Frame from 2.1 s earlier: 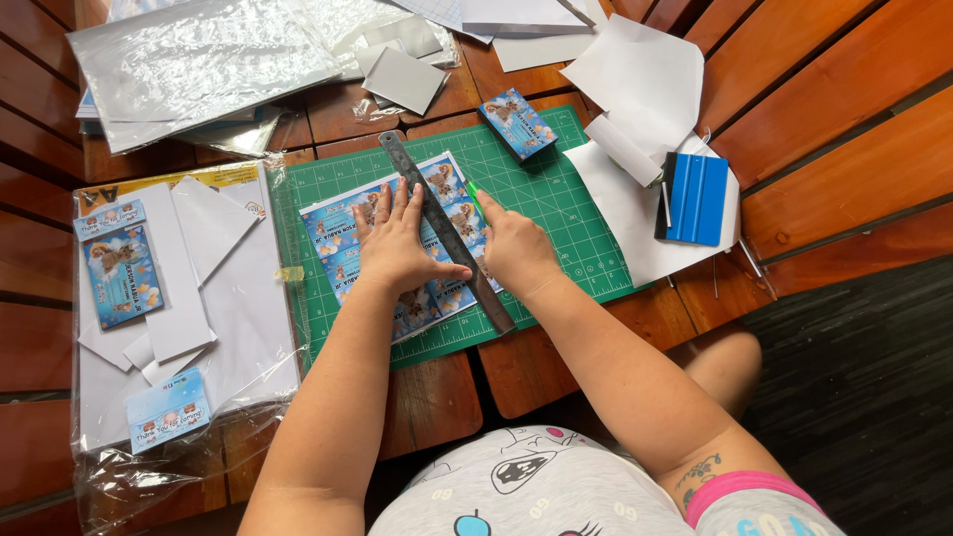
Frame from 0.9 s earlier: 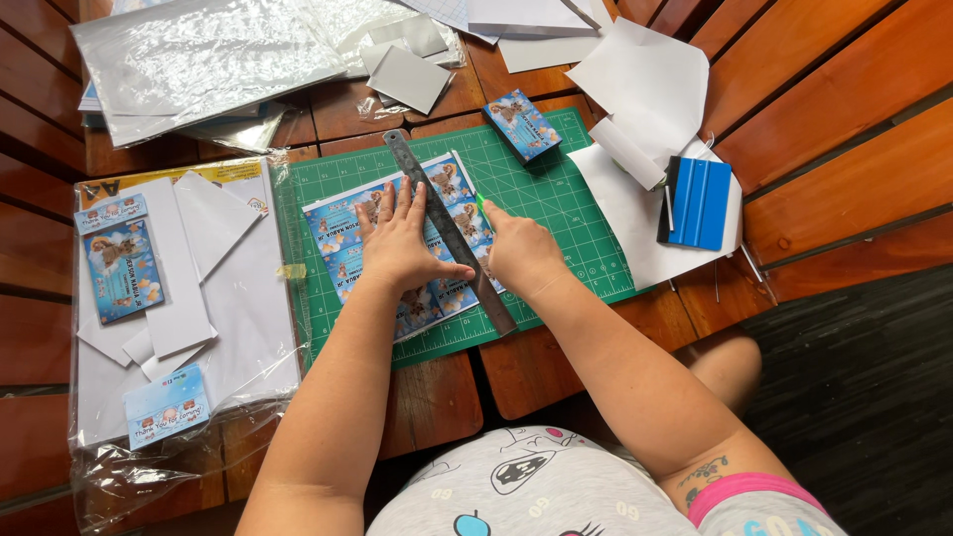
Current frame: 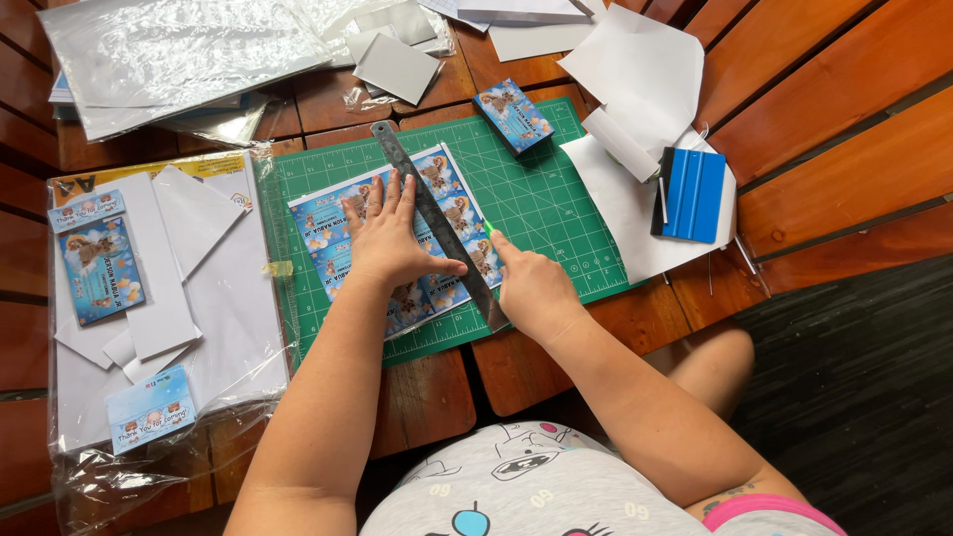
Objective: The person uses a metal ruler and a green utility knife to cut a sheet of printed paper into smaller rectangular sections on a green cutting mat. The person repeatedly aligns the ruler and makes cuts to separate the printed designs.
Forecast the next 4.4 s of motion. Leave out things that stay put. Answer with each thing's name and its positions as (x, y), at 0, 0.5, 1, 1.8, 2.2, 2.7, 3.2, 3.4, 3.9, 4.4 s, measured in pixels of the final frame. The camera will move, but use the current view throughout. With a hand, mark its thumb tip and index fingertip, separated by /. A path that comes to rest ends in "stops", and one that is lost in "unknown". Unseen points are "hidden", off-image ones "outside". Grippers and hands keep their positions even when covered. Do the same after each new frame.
metal ruler: (439, 226) (439, 225) (440, 226) (443, 226) (441, 226) (430, 207) (431, 208) (443, 210) (478, 193) (462, 216)
green utility knife: (496, 243) (517, 277) (553, 236) (583, 226) (725, 152) (517, 261) (518, 235) (543, 230) (550, 271) (531, 276)
long thin white paper strip: hidden hidden (480, 211) (549, 216) (669, 140) stops
right hand: (511, 269)/(497, 235) (535, 305)/(515, 269) (557, 273)/(552, 246) (570, 258)/(567, 259) (710, 171)/(720, 162) (515, 291)/(528, 267) (523, 270)/(530, 258) (537, 266)/(534, 252) (528, 295)/(529, 272) (512, 298)/(511, 272)

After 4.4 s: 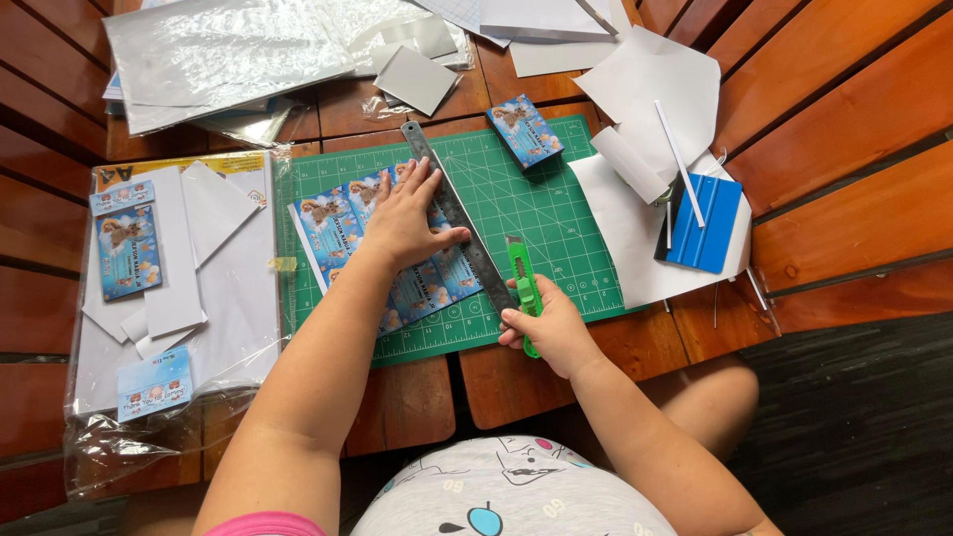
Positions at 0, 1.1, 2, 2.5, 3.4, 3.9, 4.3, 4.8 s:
left hand: (473, 237)/(439, 172) (475, 244)/(434, 164) (476, 243)/(436, 164) (479, 247)/(434, 174) (482, 258)/(434, 172) stops

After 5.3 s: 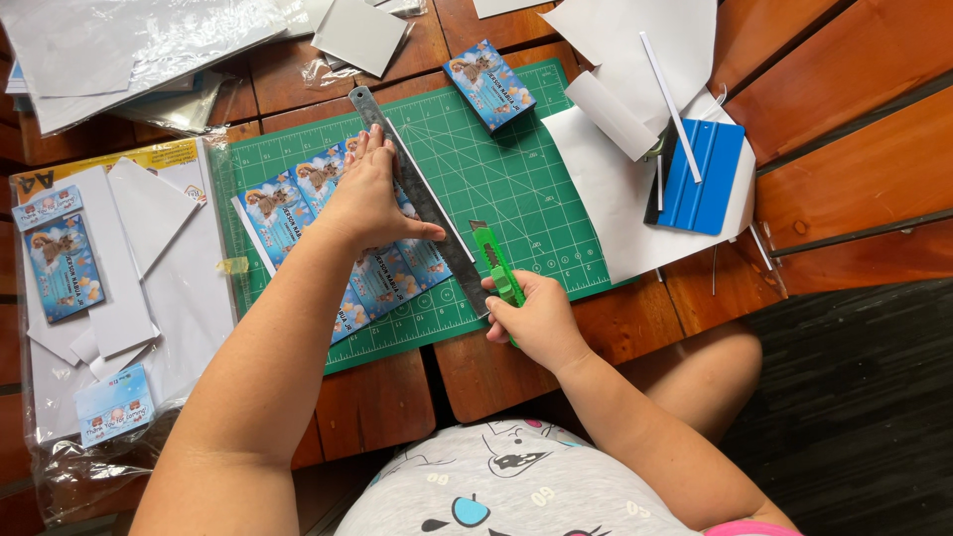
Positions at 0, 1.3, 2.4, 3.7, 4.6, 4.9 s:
green utility knife: (499, 271) (500, 271) (503, 258) (407, 137) (403, 141) (408, 149)
right hand: (491, 301)/(485, 289) (493, 301)/(485, 289) (496, 281)/(497, 255) (414, 144)/(405, 121) (413, 148)/(404, 124) (421, 158)/(408, 135)

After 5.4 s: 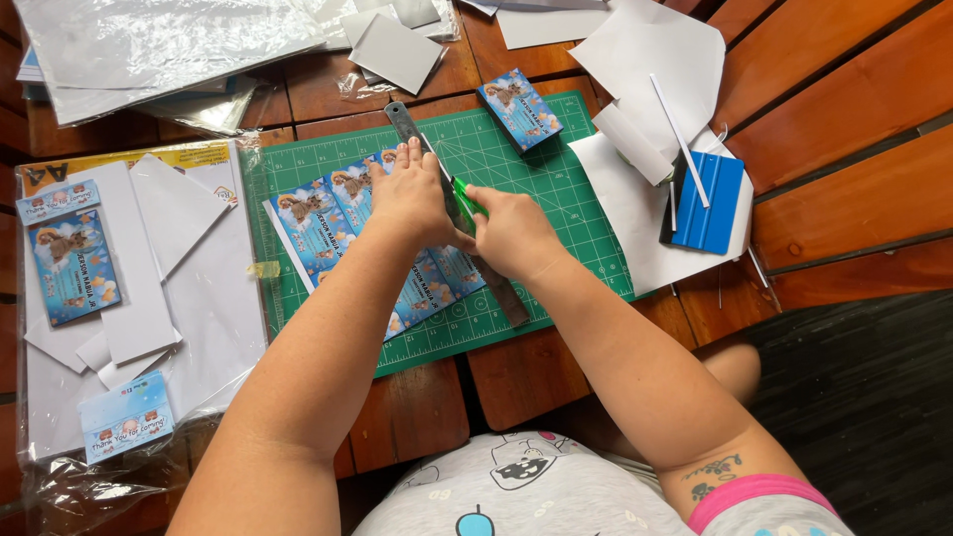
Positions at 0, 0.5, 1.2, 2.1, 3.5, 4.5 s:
green utility knife: (471, 205) (491, 243) (520, 293) (452, 148) (438, 152) (456, 192)
right hand: (484, 216)/(465, 191) (512, 261)/(490, 231) (540, 315)/(524, 285) (461, 163)/(448, 133) (447, 160)/(432, 138) (470, 197)/(450, 173)

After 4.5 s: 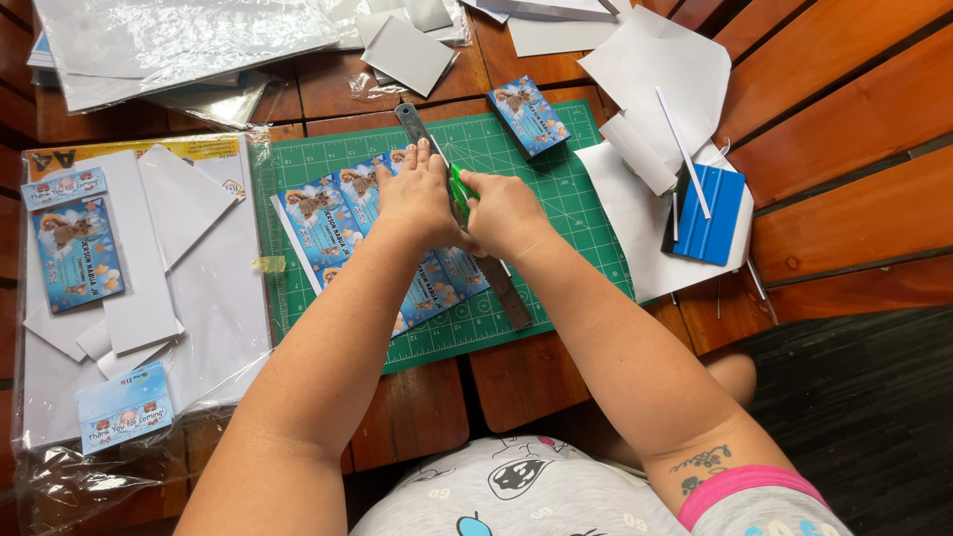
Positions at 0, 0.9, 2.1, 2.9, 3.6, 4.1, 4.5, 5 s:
green utility knife: (463, 195) (500, 253) (527, 304) (449, 150) (446, 151) (454, 173) (476, 213) (521, 287)
right hand: (477, 200)/(458, 176) (521, 270)/(500, 240) (549, 329)/(532, 295) (462, 161)/(447, 132) (460, 159)/(440, 134) (470, 181)/(447, 158) (499, 226)/(475, 199) (545, 310)/(521, 274)

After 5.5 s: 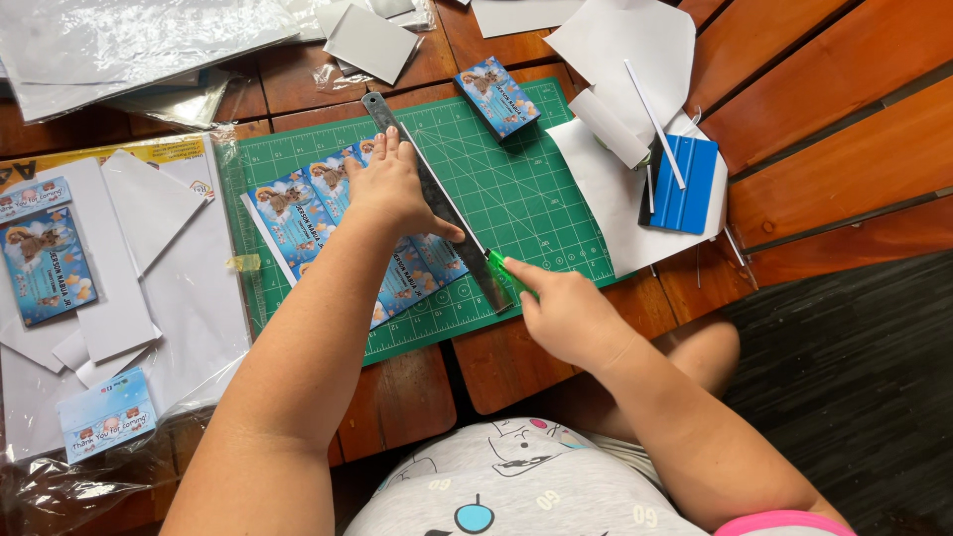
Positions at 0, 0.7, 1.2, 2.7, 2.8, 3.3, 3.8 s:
green utility knife: (509, 277) (444, 191) (445, 189) (475, 246) (479, 254) (495, 274) (508, 289)
right hand: (537, 299)/(509, 263) (460, 211)/(444, 174) (462, 209)/(445, 173) (501, 265)/(476, 230) (505, 274)/(480, 238) (523, 297)/(497, 261) (534, 314)/(507, 276)

